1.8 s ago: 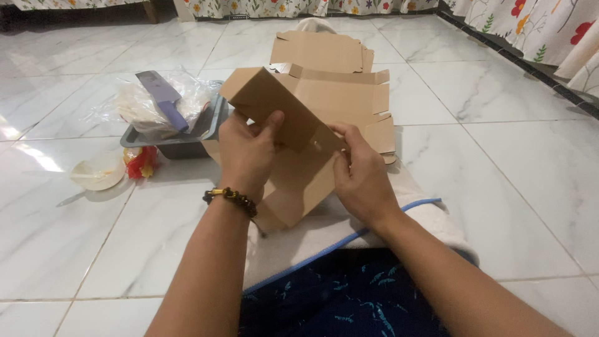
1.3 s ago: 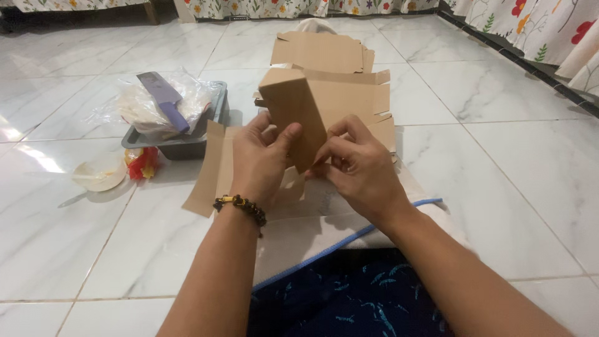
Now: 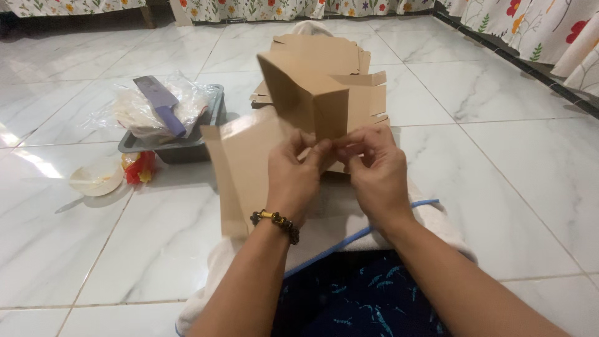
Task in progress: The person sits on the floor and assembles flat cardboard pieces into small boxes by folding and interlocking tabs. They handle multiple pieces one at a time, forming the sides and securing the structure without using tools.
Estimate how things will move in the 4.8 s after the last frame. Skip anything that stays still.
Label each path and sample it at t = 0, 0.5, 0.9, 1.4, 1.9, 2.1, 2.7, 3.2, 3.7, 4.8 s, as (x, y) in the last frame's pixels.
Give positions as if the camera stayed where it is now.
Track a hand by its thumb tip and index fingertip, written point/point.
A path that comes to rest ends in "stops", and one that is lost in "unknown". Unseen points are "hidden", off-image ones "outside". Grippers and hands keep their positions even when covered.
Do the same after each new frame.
brown cardboard box: (281, 131) (284, 144) (282, 147) (284, 126) (308, 134) (309, 133) (316, 140) (319, 155) (294, 124) (277, 127)
left hand: (329, 138)/(327, 145) (328, 140)/(323, 156) (327, 147)/(319, 161) (308, 170)/(309, 151) (266, 175)/(278, 176) (244, 150)/(267, 145) (260, 148)/(223, 147) (242, 119)/(245, 118) (375, 115)/(355, 134) (350, 123)/(345, 121)
right hand: (343, 150)/(341, 143) (356, 147)/(327, 163) (354, 147)/(333, 166) (389, 127)/(354, 143) (380, 130)/(364, 139) (383, 130)/(367, 149) (364, 150)/(364, 166) (388, 146)/(388, 139) (363, 145)/(355, 114) (363, 130)/(362, 130)

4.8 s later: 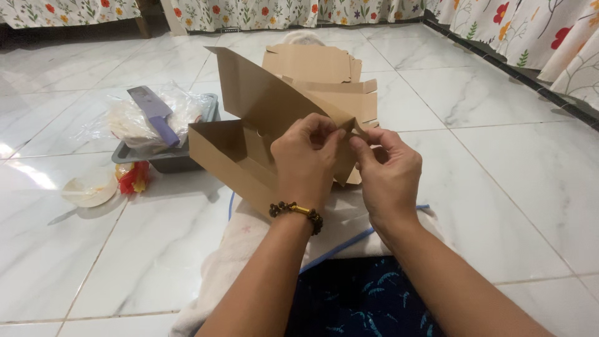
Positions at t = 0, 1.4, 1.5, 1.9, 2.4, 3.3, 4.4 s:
brown cardboard box: (267, 136) (257, 144) (255, 144) (257, 145) (261, 141) (283, 121) (318, 145)
left hand: (339, 131)/(334, 129) (336, 135)/(338, 134) (340, 140)/(342, 138) (329, 136)/(331, 139) (343, 141)/(339, 131) (333, 112)/(343, 119) (284, 209)/(281, 202)
right hand: (351, 138)/(351, 137) (349, 141)/(356, 143) (349, 142)/(357, 146) (348, 145)/(345, 136) (338, 145)/(344, 129) (334, 163)/(332, 131) (369, 172)/(364, 178)

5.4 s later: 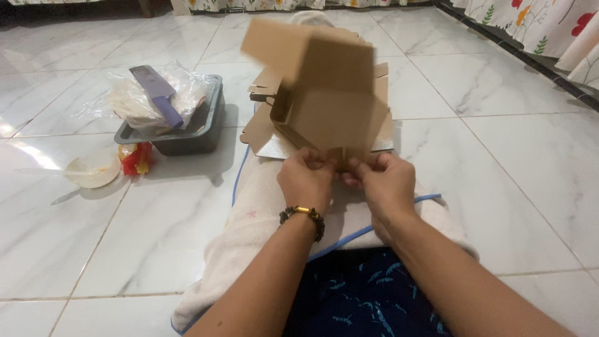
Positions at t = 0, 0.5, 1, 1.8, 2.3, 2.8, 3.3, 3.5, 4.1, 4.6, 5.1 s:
brown cardboard box: (323, 94) (283, 101) (332, 86) (328, 83) (319, 75) (328, 71) (333, 78) (331, 78) (356, 92) (360, 99) (359, 114)
left hand: (329, 161)/(325, 161) (327, 162)/(327, 159) (343, 153)/(336, 158) (342, 163)/(342, 159) (352, 157)/(348, 153) (362, 152)/(363, 151) (368, 137)/(366, 145) (364, 141)/(364, 147) (368, 142)/(368, 142) (356, 167)/(355, 165) (338, 165)/(335, 166)
right hand: (355, 160)/(352, 159) (345, 162)/(340, 158) (345, 156)/(345, 160) (348, 167)/(345, 168) (358, 151)/(362, 143) (375, 136)/(351, 143) (371, 134)/(344, 148) (367, 139)/(344, 148) (375, 135)/(352, 146) (390, 137)/(362, 148) (392, 142)/(371, 147)

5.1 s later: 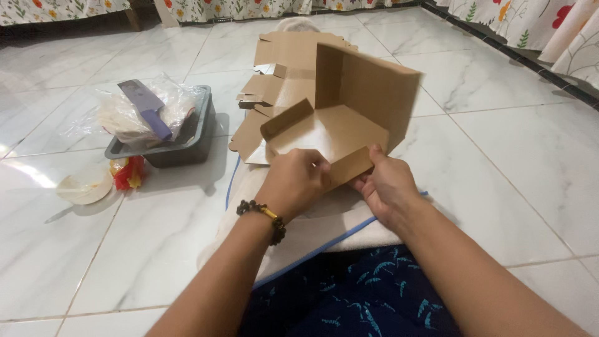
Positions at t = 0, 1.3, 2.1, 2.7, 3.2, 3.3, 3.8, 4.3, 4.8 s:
brown cardboard box: (344, 117) (285, 141) (289, 144) (326, 130) (322, 135) (321, 132) (319, 126) (220, 156) (136, 184)
left hand: (326, 168)/(324, 170) (216, 102)/(250, 128) (211, 97)/(246, 103) (295, 155)/(267, 115) (294, 119)/(294, 152) (303, 121)/(294, 150) (288, 107)/(278, 133) (158, 82)/(198, 122) (93, 136)/(94, 161)
right hand: (379, 143)/(360, 149) (354, 134)/(362, 118) (360, 136)/(358, 112) (391, 121)/(352, 122) (380, 122)/(354, 125) (382, 116)/(348, 117) (364, 118)/(337, 119) (258, 169)/(274, 120) (155, 187)/(192, 145)

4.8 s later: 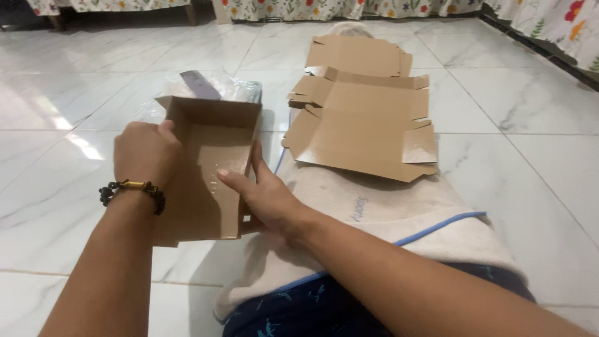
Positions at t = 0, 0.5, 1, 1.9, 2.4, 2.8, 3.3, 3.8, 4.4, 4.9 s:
brown cardboard box: (206, 168) (167, 216) stops
left hand: (169, 121)/(165, 144) (253, 225)/(243, 216) (216, 242)/(218, 246) (289, 152)/(275, 143) (317, 169)/(294, 146) (322, 171)/(297, 148) (397, 199)/(378, 170) (385, 128)/(386, 147) (365, 133)/(364, 135) (375, 146)/(378, 143)
right hand: (222, 173)/(254, 138) (248, 177)/(248, 193) (233, 200)/(253, 199) (371, 166)/(384, 150) (411, 169)/(452, 153) (423, 168)/(423, 170) (420, 150)/(425, 169) (413, 177)/(402, 143) (403, 162)/(397, 145) (392, 138)/(393, 150)

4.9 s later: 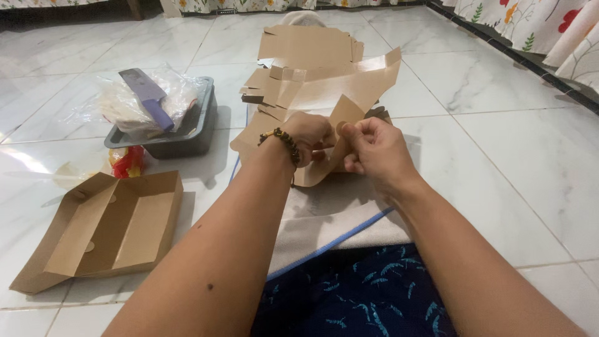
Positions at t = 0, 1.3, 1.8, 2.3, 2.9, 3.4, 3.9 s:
brown cardboard box blank: (316, 105) (297, 76) (266, 64) (245, 48) (273, 59) (329, 89) (318, 91)
left hand: (331, 133)/(333, 130) (319, 131)/(313, 130) (324, 102)/(319, 100) (312, 76)/(308, 75) (308, 104)/(307, 100) (330, 135)/(328, 131) (324, 120)/(323, 118)
right hand: (344, 124)/(347, 135) (335, 134)/(346, 134) (339, 103)/(341, 103) (345, 93)/(324, 135) (333, 117)/(336, 152) (368, 109)/(363, 112) (343, 127)/(354, 118)

